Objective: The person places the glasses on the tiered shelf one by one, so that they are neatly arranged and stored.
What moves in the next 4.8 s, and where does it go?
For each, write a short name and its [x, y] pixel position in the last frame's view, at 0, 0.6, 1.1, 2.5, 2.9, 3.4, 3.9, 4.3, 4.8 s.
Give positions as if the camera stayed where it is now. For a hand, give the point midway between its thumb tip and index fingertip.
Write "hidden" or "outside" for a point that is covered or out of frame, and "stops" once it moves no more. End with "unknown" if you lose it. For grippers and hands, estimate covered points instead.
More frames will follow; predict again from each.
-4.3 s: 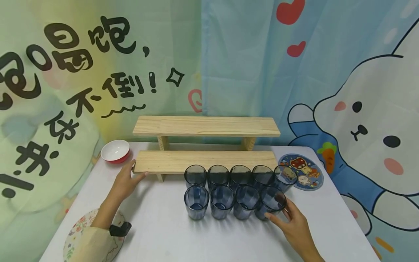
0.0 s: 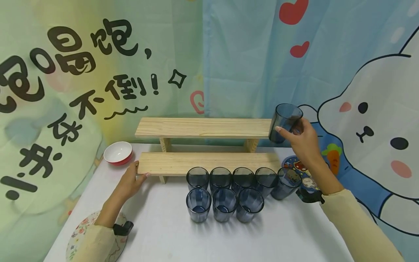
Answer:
blue translucent glass: [285, 123] [277, 113] stops
right hand: [287, 123] [280, 112] [278, 111] [293, 134] [283, 169] [271, 197] [260, 203] [253, 203] [251, 203]

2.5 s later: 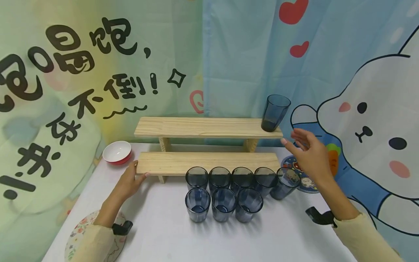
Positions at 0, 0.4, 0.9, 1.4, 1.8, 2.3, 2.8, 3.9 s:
blue translucent glass: [248, 205] [248, 205] [248, 205] [248, 205] [248, 205] [248, 205] [248, 205] [260, 199]
right hand: [292, 134] [282, 169] [271, 196] [259, 203] [252, 202] [250, 203] [250, 203] [261, 197]

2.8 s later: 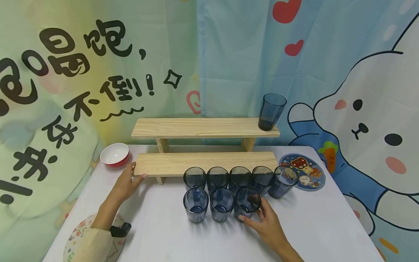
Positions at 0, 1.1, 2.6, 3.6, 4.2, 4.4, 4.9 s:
blue translucent glass: [246, 204] [257, 198] [252, 122] [246, 113] stops
right hand: [248, 202] [259, 196] [254, 123] [249, 112] [248, 111] [248, 111] [251, 115]

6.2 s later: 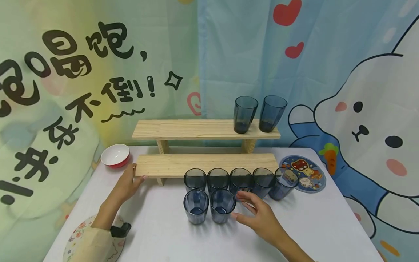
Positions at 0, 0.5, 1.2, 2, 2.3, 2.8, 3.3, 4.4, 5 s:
blue translucent glass: [222, 206] [223, 206] [222, 206] [222, 206] [222, 207] [225, 201] [233, 171] [217, 119] [215, 114]
right hand: [238, 200] [230, 203] [227, 204] [227, 204] [227, 205] [229, 199] [237, 169] [222, 118] [220, 111]

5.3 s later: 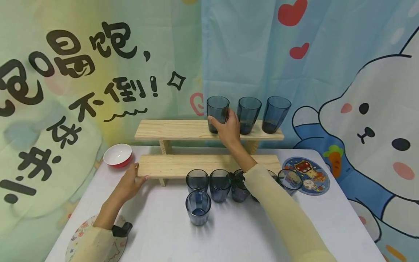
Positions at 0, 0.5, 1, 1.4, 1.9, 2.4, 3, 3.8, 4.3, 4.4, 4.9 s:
blue translucent glass: [198, 207] [198, 207] [198, 207] [198, 207] [198, 207] [198, 207] [198, 207] [198, 207] [197, 206] [198, 203] [197, 171]
right hand: [223, 112] [222, 116] [231, 129] [230, 156] [220, 198] [208, 205] [204, 206] [203, 206] [202, 205] [203, 202] [203, 170]

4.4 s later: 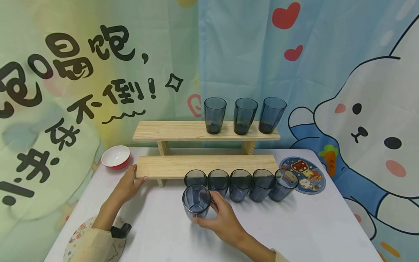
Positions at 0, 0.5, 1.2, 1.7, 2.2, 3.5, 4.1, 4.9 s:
blue translucent glass: [196, 202] [195, 170] [188, 124] [183, 116] stops
right hand: [201, 202] [201, 169] [194, 124] [189, 114] [186, 111] [191, 115] [219, 128] [294, 163]

